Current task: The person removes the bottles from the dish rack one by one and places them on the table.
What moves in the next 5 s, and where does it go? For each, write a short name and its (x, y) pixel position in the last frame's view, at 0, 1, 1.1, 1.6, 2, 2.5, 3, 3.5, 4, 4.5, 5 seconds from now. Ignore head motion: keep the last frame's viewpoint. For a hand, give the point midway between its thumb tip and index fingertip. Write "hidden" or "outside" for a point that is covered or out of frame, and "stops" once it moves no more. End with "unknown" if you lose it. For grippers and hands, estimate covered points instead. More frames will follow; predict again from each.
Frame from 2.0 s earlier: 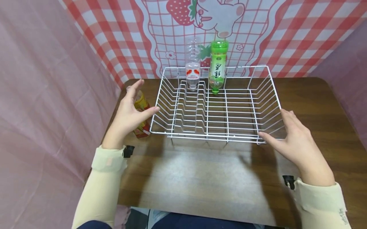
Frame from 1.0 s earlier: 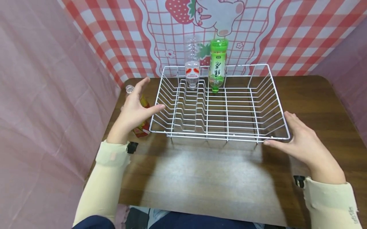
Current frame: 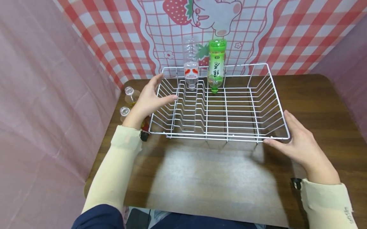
left hand: (173, 84) (181, 76) (181, 76) (184, 70) (186, 68) (187, 69) (191, 68) stops

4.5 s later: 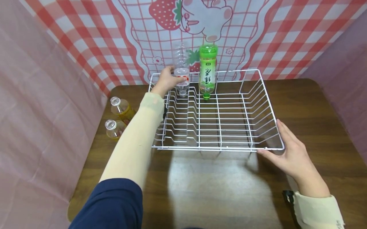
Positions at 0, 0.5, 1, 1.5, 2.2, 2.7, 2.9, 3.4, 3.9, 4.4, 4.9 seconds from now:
clear plastic water bottle with red and white label: (181, 69) (180, 68) (179, 67) (179, 64) (182, 63) (189, 63) (193, 64) (199, 66) (205, 69) (213, 77) (218, 87)
left hand: (184, 74) (183, 72) (182, 71) (183, 70) (186, 69) (191, 70) (194, 72) (198, 74) (202, 79) (207, 85) (212, 93)

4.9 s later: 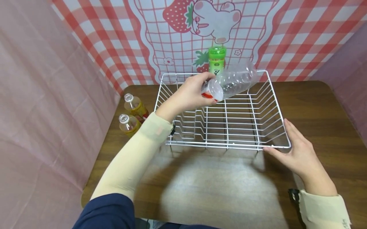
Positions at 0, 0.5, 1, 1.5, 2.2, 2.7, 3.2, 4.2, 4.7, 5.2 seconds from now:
clear plastic water bottle with red and white label: (225, 85) (229, 92) (230, 101) (232, 107) (232, 112) (232, 114) (233, 119) (234, 123) stops
left hand: (220, 91) (221, 97) (223, 104) (226, 108) (227, 113) (227, 114) (228, 118) (230, 123) stops
right hand: (277, 134) (277, 133) (277, 134) (279, 135) (283, 131) (280, 125) (266, 123) (243, 125) (241, 129) (240, 130)

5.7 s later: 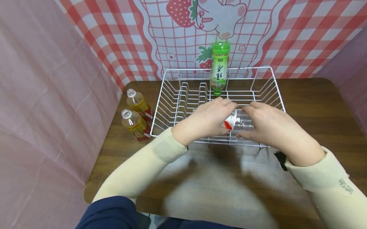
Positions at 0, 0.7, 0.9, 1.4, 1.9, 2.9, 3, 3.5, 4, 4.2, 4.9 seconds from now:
clear plastic water bottle with red and white label: (239, 121) (240, 118) (241, 118) (243, 117) (248, 114) (256, 107) (257, 106) (267, 100) (277, 92) (282, 90) (307, 84)
left hand: (235, 120) (231, 110) (228, 107) (218, 102) (210, 102) (199, 106) (199, 106) (196, 107) (192, 108) (191, 108) (185, 108)
right hand: (243, 125) (243, 122) (244, 122) (248, 122) (254, 120) (262, 115) (264, 114) (272, 110) (283, 103) (287, 101) (308, 95)

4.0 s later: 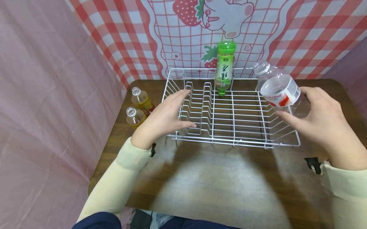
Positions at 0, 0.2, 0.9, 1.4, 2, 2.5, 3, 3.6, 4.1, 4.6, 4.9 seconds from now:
clear plastic water bottle with red and white label: (284, 93) (289, 91) (315, 85) (325, 87) (323, 91) (316, 97) (318, 99) (316, 100) stops
left hand: (197, 107) (195, 107) (189, 108) (187, 109) (185, 110) (182, 111) unknown
right hand: (290, 104) (294, 102) (316, 96) (320, 98) (321, 103) (310, 106) (310, 106) (308, 109) (307, 110) (308, 110) (314, 112)

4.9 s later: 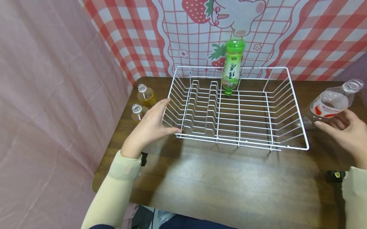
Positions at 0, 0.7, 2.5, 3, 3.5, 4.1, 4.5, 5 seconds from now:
left hand: (179, 114) (178, 116) (176, 124) (176, 122) stops
right hand: (324, 115) (333, 110) unknown

